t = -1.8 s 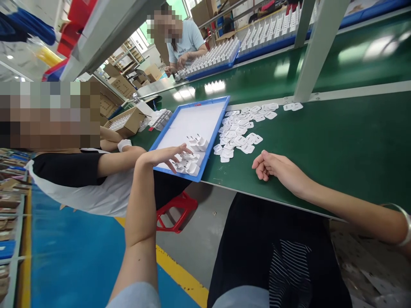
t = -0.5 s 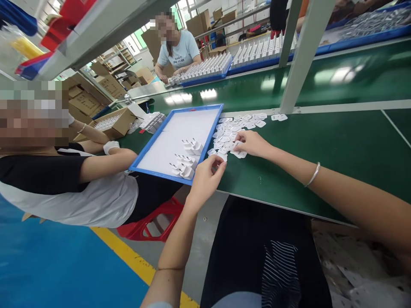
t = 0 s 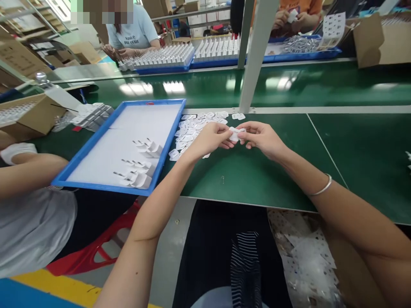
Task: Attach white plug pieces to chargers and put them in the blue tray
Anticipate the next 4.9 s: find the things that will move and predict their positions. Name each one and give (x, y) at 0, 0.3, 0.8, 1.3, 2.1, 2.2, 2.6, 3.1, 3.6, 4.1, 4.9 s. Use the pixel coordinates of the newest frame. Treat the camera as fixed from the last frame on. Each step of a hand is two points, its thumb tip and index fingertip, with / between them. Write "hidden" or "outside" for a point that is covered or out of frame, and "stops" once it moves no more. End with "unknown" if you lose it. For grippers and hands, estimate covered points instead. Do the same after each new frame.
white charger: hidden hidden hidden hidden outside outside outside (327, 137) (235, 145) (240, 154) (231, 140)
white printed charger faceplate: (236, 134) (235, 135) (245, 135) (244, 144) (242, 136) (241, 140) (235, 126) (239, 127) (237, 128) (247, 131) (244, 131)
white printed charger faceplate: (233, 134) (230, 131) (236, 139) (241, 144) (241, 137) (240, 140) (234, 126) (239, 127) (237, 128) (247, 141) (234, 120)
white printed charger faceplate: (233, 134) (230, 131) (236, 139) (241, 144) (241, 137) (240, 140) (234, 126) (239, 127) (237, 128) (247, 141) (234, 120)
left hand: (234, 132)/(235, 140) (235, 133)/(233, 135) (241, 139)/(240, 144) (247, 147)/(245, 152) (244, 150)/(247, 148) (247, 154)/(249, 154) (243, 138)/(241, 138) (248, 150)/(248, 134) (245, 154)/(245, 142) (248, 165)/(249, 155) (249, 149)/(242, 130)
right hand: (234, 136)/(234, 132) (237, 133)/(234, 125) (236, 142)/(249, 140) (240, 151)/(248, 148) (241, 141)/(243, 142) (243, 143)/(242, 146) (304, 117)/(310, 102) (320, 145)/(338, 129) (241, 124)/(241, 121) (251, 132)/(254, 133) (246, 132)/(252, 144)

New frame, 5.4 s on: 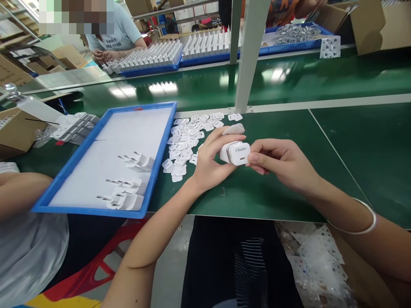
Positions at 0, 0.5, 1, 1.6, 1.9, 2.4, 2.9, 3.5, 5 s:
white charger: (234, 153) (234, 155) (236, 156) (236, 155) (236, 154) (236, 154) (236, 155) (237, 157) (101, 187)
white printed charger faceplate: (234, 130) (237, 132) (239, 133) (239, 133) (239, 133) (240, 134) (240, 135) (243, 136) hidden
white printed charger faceplate: (234, 130) (237, 132) (239, 133) (239, 133) (239, 133) (240, 134) (240, 135) (243, 136) hidden
left hand: (249, 156)/(248, 142) (249, 157)/(250, 144) (251, 160)/(253, 146) (250, 159)/(253, 146) (252, 160)/(252, 145) (254, 163)/(252, 146) (253, 161)/(254, 147) (257, 166)/(253, 150) (112, 187)/(101, 176)
right hand: (245, 156)/(256, 171) (244, 158)/(257, 172) (244, 159)/(257, 171) (241, 163)/(257, 172) (241, 163)/(256, 171) (242, 162)/(256, 171) (239, 163)/(255, 173) (243, 157)/(256, 170) (252, 135)/(254, 147)

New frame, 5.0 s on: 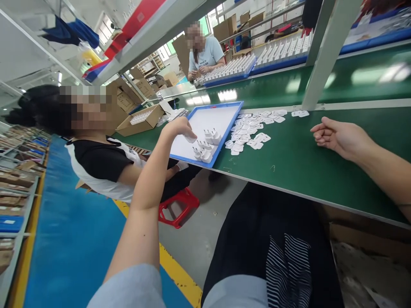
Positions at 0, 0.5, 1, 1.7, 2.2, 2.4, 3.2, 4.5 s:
white charger: hidden outside outside (301, 136) (306, 120) (303, 113) (304, 116) (306, 123)
white printed charger faceplate: hidden hidden hidden hidden (315, 113) (332, 106) (313, 121) (312, 122)
left hand: (197, 140)/(191, 135) (207, 156)/(198, 149) unknown
right hand: (315, 117)/(314, 130) (317, 124)/(322, 130) outside (306, 126)/(319, 123) (318, 115)/(327, 119) (331, 106)/(335, 114) (316, 120)/(324, 126) (308, 124)/(325, 130)

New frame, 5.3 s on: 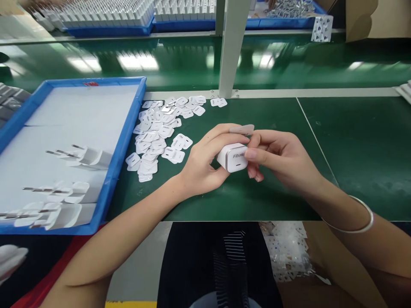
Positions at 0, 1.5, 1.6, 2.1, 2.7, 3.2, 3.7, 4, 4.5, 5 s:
white charger: (232, 157) (118, 203) (47, 233) (61, 214) (67, 217) (67, 217) (67, 217) (67, 217) (67, 217) hidden
white printed charger faceplate: (243, 130) (241, 141) (238, 144) (243, 139) (245, 130) (238, 139) (237, 137) (237, 137) (238, 133) (237, 131)
left hand: (244, 158)/(253, 147) (133, 218)/(122, 194) (79, 235)/(63, 219) (93, 216)/(51, 208) (237, 152)/(237, 125) (198, 122)/(184, 102) (201, 119)/(178, 109) (207, 120)/(183, 99) (225, 114)/(219, 110) (224, 116)/(219, 111)
right hand: (241, 151)/(253, 163) (240, 140)/(246, 139) (239, 143)/(242, 142) (242, 136)/(246, 138) (244, 126)/(249, 131) (237, 137)/(241, 141) (240, 136)/(239, 138) (240, 135)/(237, 136) (238, 130)/(238, 132) (240, 131)/(238, 132)

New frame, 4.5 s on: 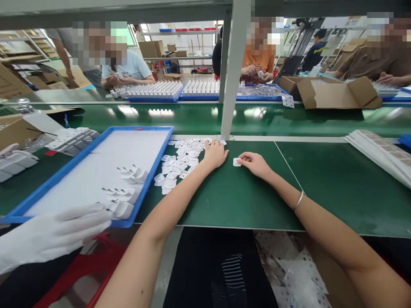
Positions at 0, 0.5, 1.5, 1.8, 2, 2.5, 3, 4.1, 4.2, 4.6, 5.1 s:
white charger: hidden hidden (362, 171) (329, 161) (311, 155) (235, 154) (229, 159) (229, 150) (230, 151) (232, 151) (234, 155)
white printed charger faceplate: (237, 162) (236, 160) (299, 130) (312, 139) (320, 144) (240, 148) (243, 156) (243, 153) (243, 150) (240, 150) (240, 155)
left hand: (227, 149)/(223, 146) (226, 150)/(223, 147) (221, 139)/(227, 134) (229, 144)/(236, 138) (238, 151)/(242, 142) (240, 162)/(234, 150) (218, 156)/(229, 149) (233, 155)/(229, 149) (234, 156)/(232, 149) (237, 157)/(236, 150) (235, 160)/(235, 156)
right hand: (237, 160)/(237, 161) (237, 160)/(236, 161) (303, 135)/(299, 133) unknown

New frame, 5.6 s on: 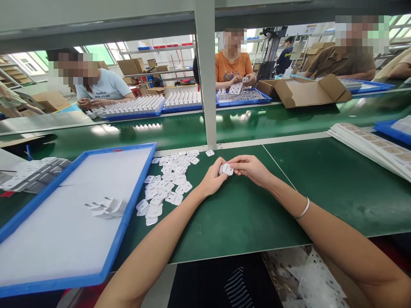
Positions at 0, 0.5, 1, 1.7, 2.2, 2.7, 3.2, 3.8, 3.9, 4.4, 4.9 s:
white charger: (225, 169) (226, 169) (226, 169) (227, 169) (228, 169) (225, 166) (229, 172) (118, 224) (80, 247) (88, 248) (96, 249)
white charger: hidden hidden hidden hidden (344, 169) (344, 169) (344, 169) (344, 169) (344, 169) (344, 169) (316, 165)
left hand: (227, 175)/(226, 171) (227, 174)/(227, 171) (228, 175)/(228, 171) (228, 175)/(229, 171) (225, 177)/(231, 168) (234, 172)/(232, 166) (244, 170)/(238, 175) (125, 241)/(105, 216) (102, 253)/(84, 247) (98, 257)/(107, 247) unknown
right hand: (229, 166)/(228, 165) (229, 166)/(231, 166) (229, 166)/(231, 165) (228, 168)/(232, 167) (228, 167)/(234, 166) (241, 146)/(233, 162) (253, 139)/(246, 158) (246, 152)/(246, 165) (244, 155)/(245, 167) (252, 142)/(253, 148) (310, 171)/(315, 166)

